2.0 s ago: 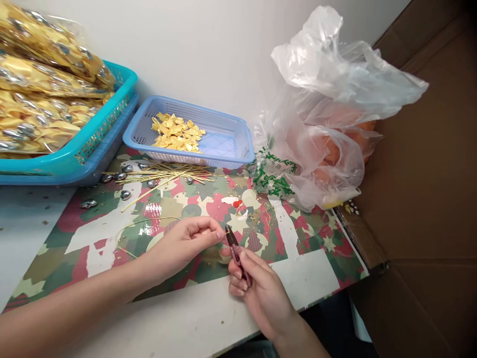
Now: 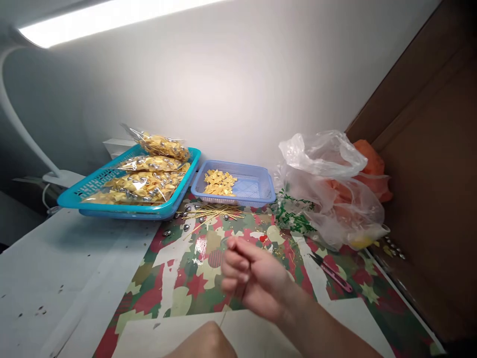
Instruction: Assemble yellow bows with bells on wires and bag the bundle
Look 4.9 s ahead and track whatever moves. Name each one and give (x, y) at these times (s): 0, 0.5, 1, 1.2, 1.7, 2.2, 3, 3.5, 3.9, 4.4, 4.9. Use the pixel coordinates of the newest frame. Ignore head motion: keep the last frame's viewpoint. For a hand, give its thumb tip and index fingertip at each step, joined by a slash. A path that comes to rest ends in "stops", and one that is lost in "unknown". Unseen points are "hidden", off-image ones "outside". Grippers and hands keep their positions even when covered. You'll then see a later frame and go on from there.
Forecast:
thin gold wire: (230, 296) (257, 289) (257, 273) (250, 287) (239, 296) stops
small yellow ribbon bow: hidden hidden hidden hidden (225, 183) (252, 227) (244, 252) (242, 247) (246, 247) (243, 242) (240, 241)
right hand: (233, 234)/(235, 250) (283, 201)/(290, 217) (314, 219)/(319, 236) (295, 235)/(291, 251) (270, 247)/(259, 235) (260, 237)/(256, 240) (249, 247)/(246, 247) (249, 245)/(245, 246) (250, 246)/(246, 247) (252, 257)/(238, 256) (256, 250)/(247, 250)

